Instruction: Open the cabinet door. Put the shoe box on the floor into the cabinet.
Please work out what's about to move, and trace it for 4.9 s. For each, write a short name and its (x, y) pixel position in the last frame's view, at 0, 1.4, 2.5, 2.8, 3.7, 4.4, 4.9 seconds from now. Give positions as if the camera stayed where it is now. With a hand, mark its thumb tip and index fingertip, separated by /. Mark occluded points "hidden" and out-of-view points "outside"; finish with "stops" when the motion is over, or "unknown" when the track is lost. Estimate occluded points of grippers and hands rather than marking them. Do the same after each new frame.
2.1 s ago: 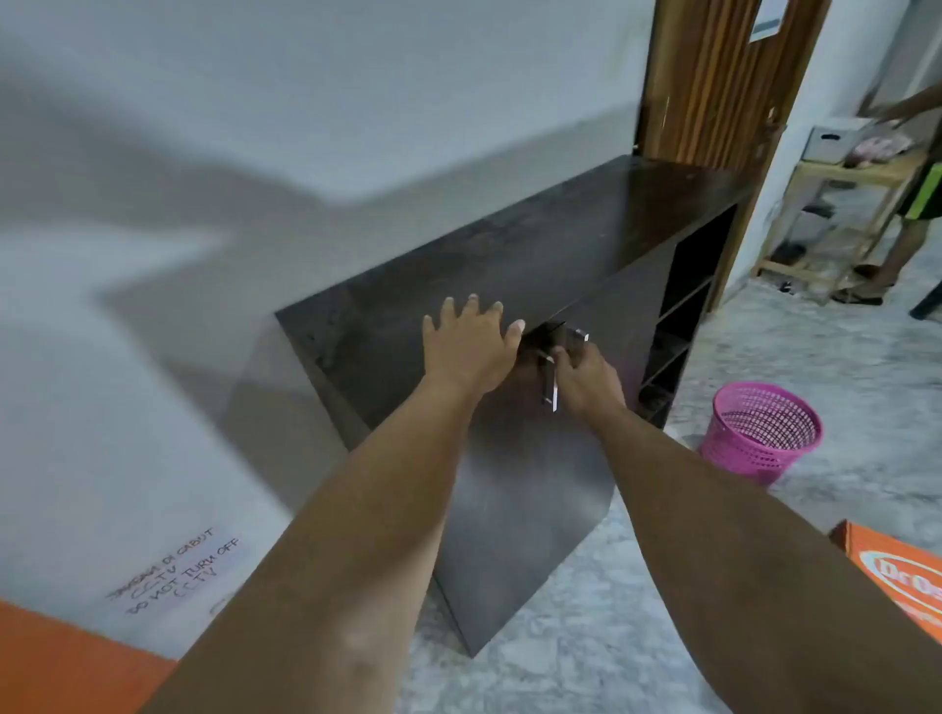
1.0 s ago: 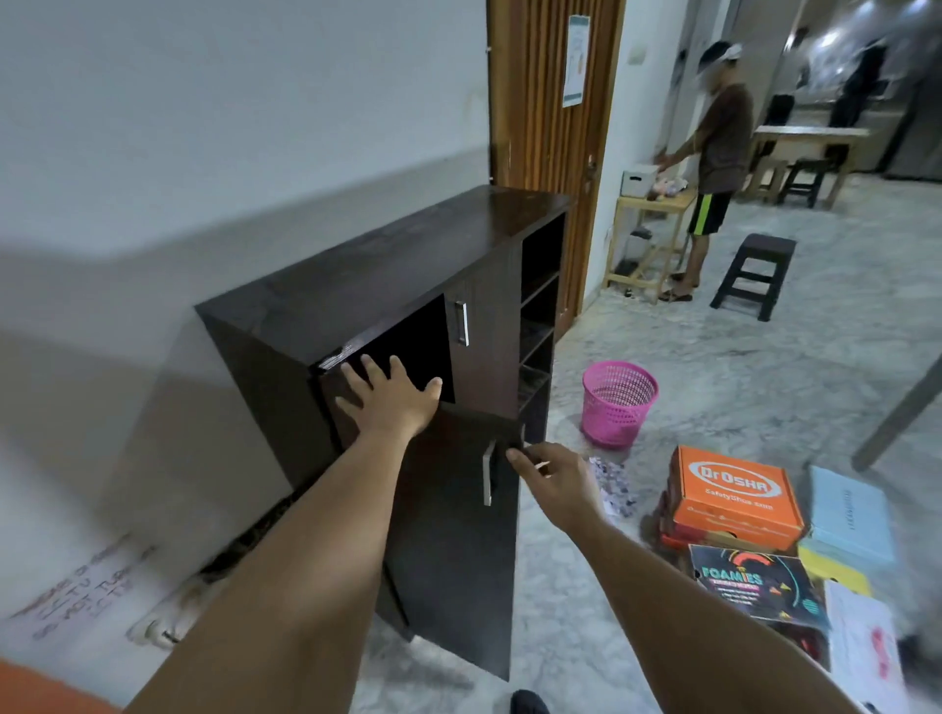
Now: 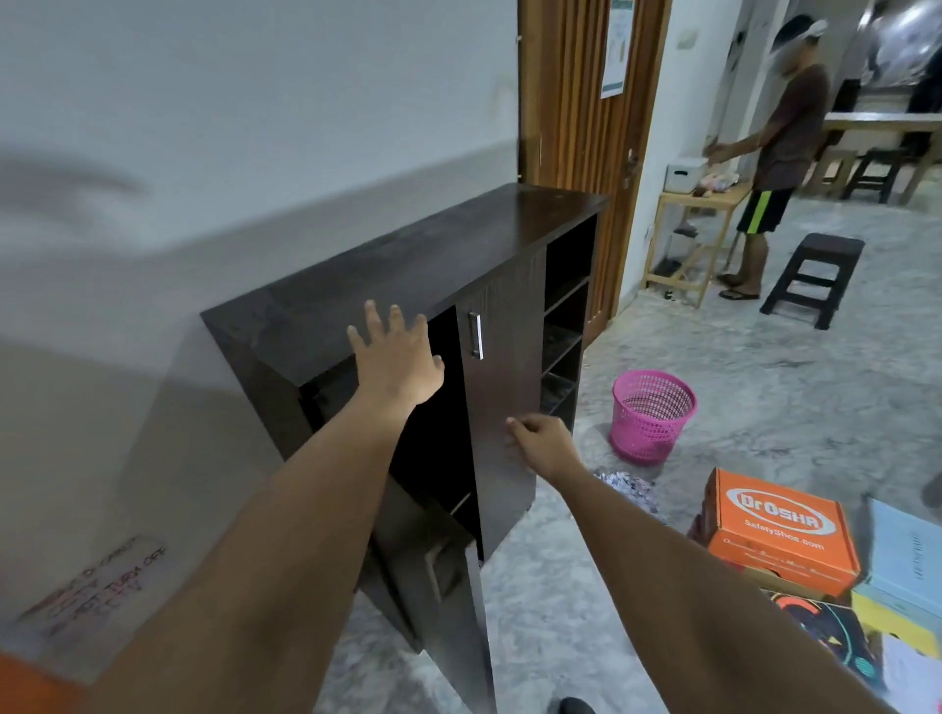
dark cabinet door: (503, 395) (599, 359) (602, 355) (568, 487) stops
black Foamies shoe box: (824, 630) (824, 630) (824, 630) (824, 630) (822, 597) (769, 627) (613, 585)
left hand: (438, 357)/(417, 317) (454, 289)/(435, 280) (512, 314)/(511, 286) (660, 441)/(656, 434) (769, 604)/(751, 596) (726, 622)/(716, 626) (576, 606)/(573, 616)
right hand: (509, 422)/(507, 441) (639, 320)/(661, 312) (656, 356)/(696, 360) (748, 502)/(799, 517) (893, 634)/(921, 655) (821, 653)/(833, 661) (657, 603)/(668, 599)

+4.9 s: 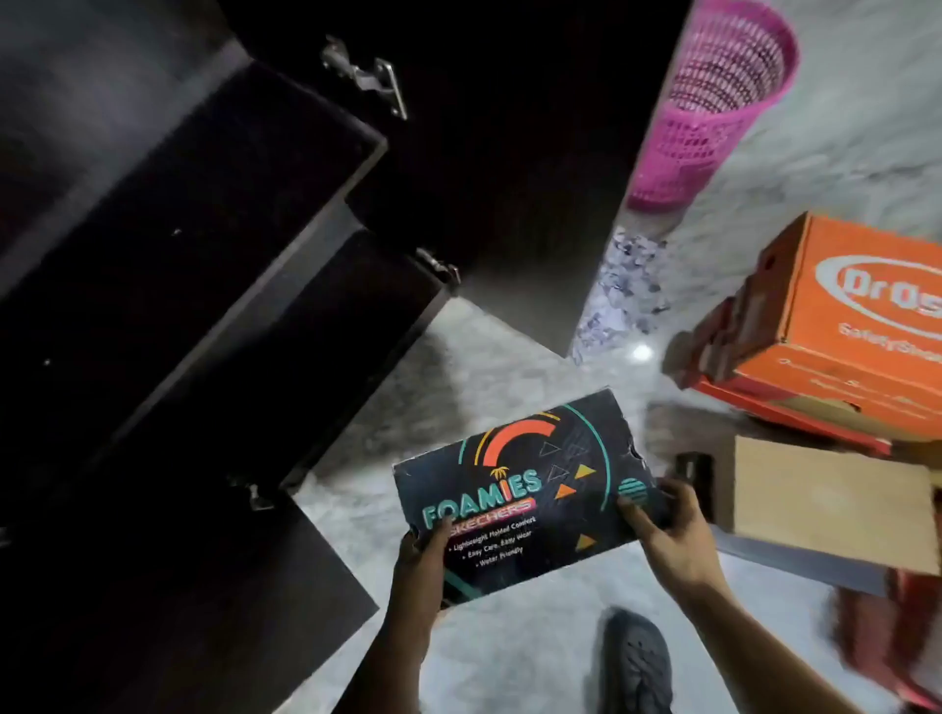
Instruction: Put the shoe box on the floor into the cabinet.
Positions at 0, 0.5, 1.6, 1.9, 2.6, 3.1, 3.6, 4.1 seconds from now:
black Foamies shoe box: (525, 496) (302, 410) (329, 432) stops
tan shoe box with diamond logo: (832, 504) (832, 504) (832, 504) (832, 504) (762, 466) (566, 425) (375, 359) (229, 394)
left hand: (451, 520)/(450, 527) (288, 447)/(285, 456) (438, 396)/(435, 399) (617, 431)/(613, 432) (702, 474)/(680, 447) (504, 454)/(484, 440) (317, 404)/(304, 409) (223, 404)/(175, 433)
right hand: (617, 509)/(641, 495) (361, 379)/(375, 360) (465, 395)/(472, 374) (688, 432)/(695, 421) (827, 534)/(848, 546) (615, 454)/(637, 455) (433, 360)/(448, 343) (284, 371)/(272, 337)

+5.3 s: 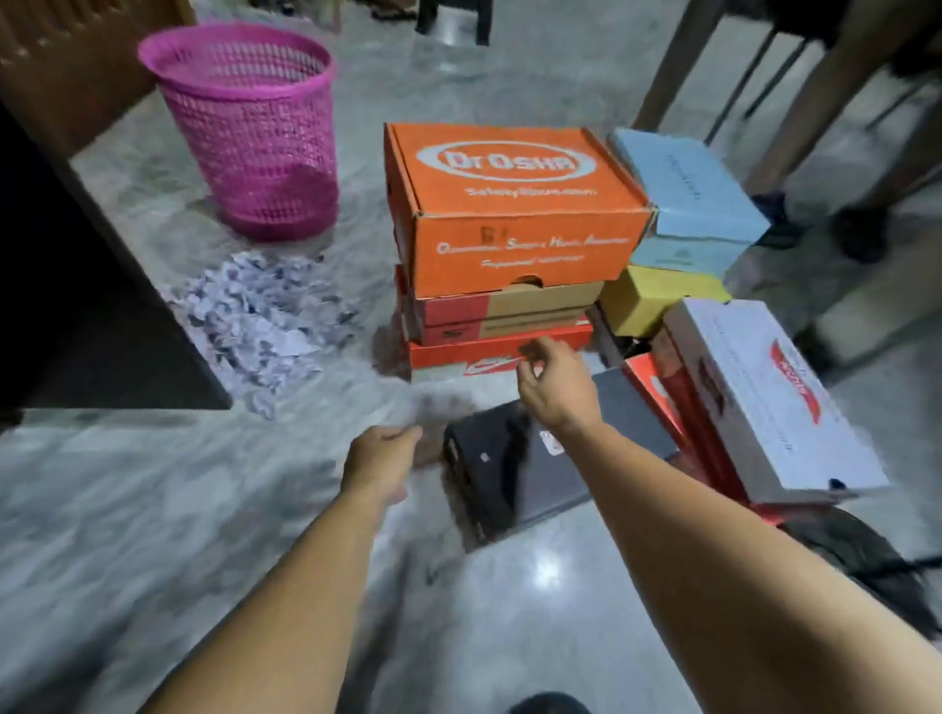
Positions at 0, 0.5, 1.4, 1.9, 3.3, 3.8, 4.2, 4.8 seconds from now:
dark Onitsuka Tiger shoe box: (552, 449) (547, 448) outside hidden hidden hidden hidden hidden
white Skechers Arch Fit shoe box: (768, 395) (768, 395) (768, 395) (768, 395) (768, 395) (759, 390) (748, 409) (461, 545)
left hand: (421, 428)/(418, 441) (487, 458)/(473, 468) outside unknown
right hand: (524, 364)/(520, 357) (598, 433)/(630, 430) (8, 496)/(66, 452) outside (339, 436)/(339, 399) (831, 402)/(857, 392) (781, 455)/(811, 463) (516, 560)/(493, 509)

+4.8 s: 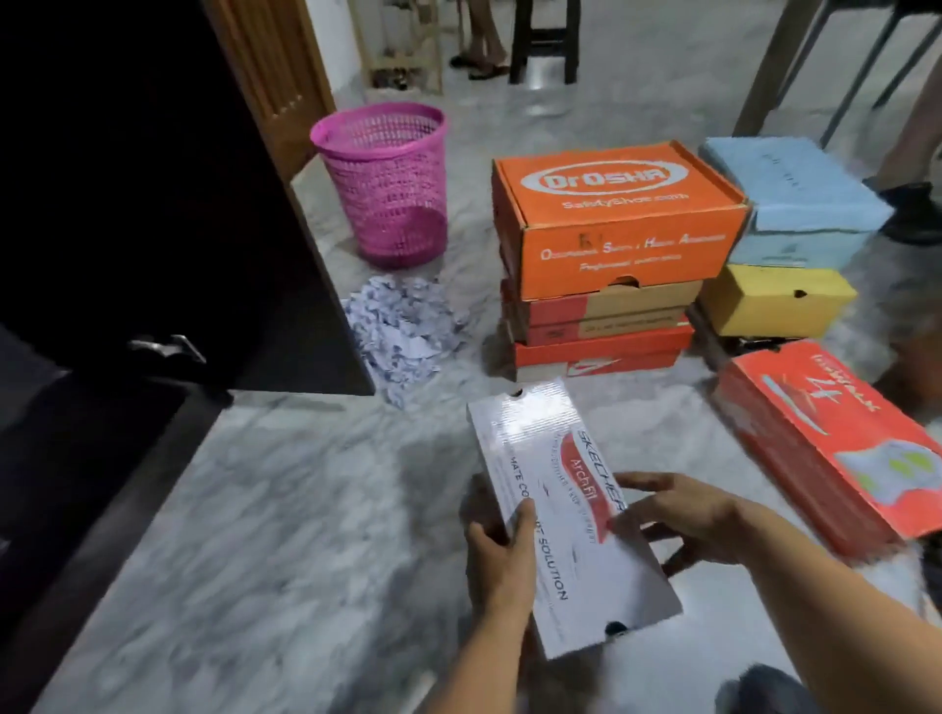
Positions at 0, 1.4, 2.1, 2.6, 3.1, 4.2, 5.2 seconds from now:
white Skechers Arch Fit shoe box: (571, 512) outside (58, 379) stops
red GoWalk 4 shoe box: (832, 439) (832, 439) (832, 439) (832, 439) (864, 427) (609, 458) (35, 400)
left hand: (528, 499)/(506, 527) (78, 430)/(37, 446) (225, 437)/(229, 451) (565, 394)/(561, 409) (794, 452)/(763, 456) (585, 464)/(551, 489) (94, 424)/(56, 467)
right hand: (624, 528)/(600, 484) (97, 408)/(128, 379) (222, 400)/(226, 401) (610, 358)/(614, 375) (850, 465)/(928, 464) (651, 526)/(646, 481) (162, 405)/(161, 379)

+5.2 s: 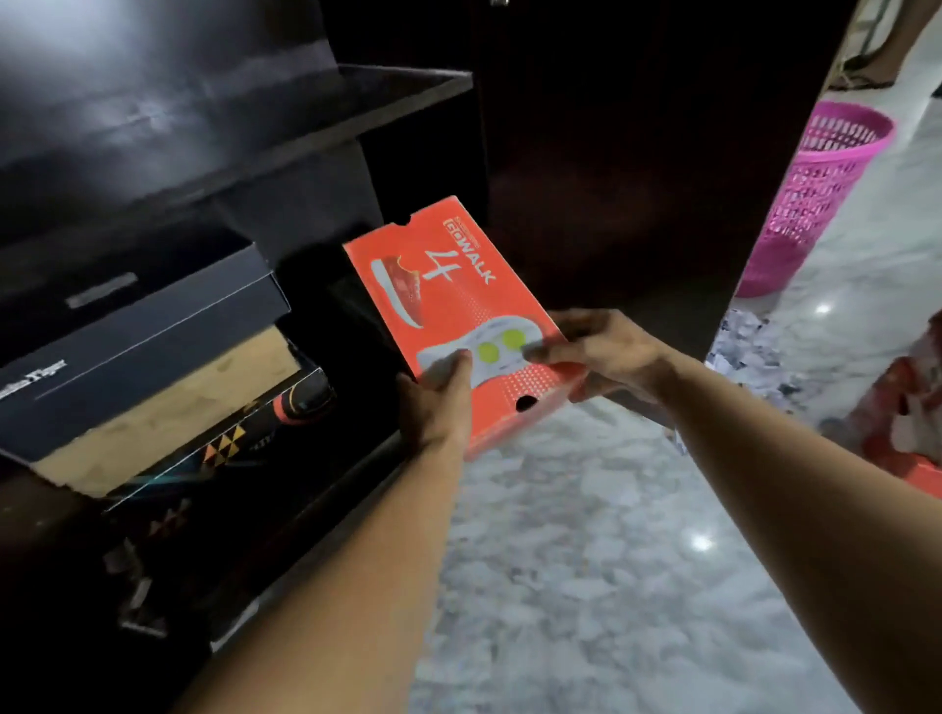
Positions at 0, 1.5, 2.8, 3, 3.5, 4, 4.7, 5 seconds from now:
red GoWalk 4 shoe box: (459, 317) (427, 248) stops
orange Dr.OSHA shoe box: outside outside outside outside hidden outside outside (181, 372)
left hand: (464, 351)/(415, 372) (603, 443)/(561, 446) outside outside unknown
right hand: (528, 359)/(528, 332) (663, 376)/(683, 385) outside outside unknown

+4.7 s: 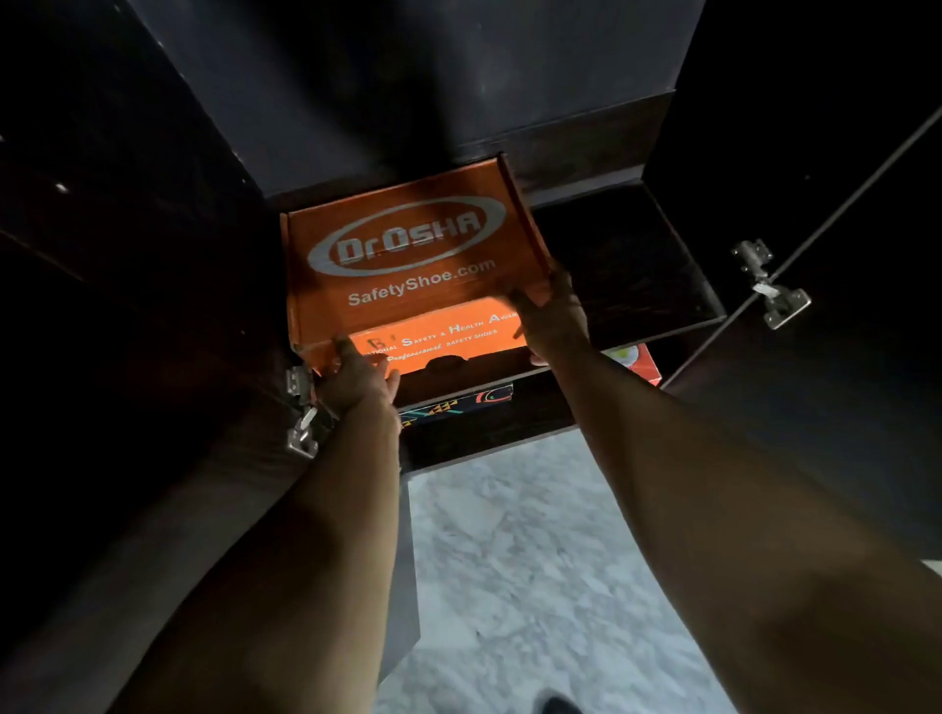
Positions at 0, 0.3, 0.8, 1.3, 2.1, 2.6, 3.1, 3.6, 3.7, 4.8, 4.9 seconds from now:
tan and red Skechers Performance shoe box: outside outside outside outside outside outside (563, 373) (396, 209) (393, 203) hidden hidden
left hand: (359, 355)/(373, 358) (393, 387)/(376, 396) (825, 699)/(791, 669) outside outside outside/(700, 695) (446, 446)/(412, 416) (299, 274)/(292, 295) (293, 257)/(277, 288) outside outside
right hand: (501, 283)/(546, 267) (553, 329)/(601, 318) outside outside outside outside (692, 458)/(750, 438) (491, 213)/(537, 190) (483, 203)/(528, 186) outside outside

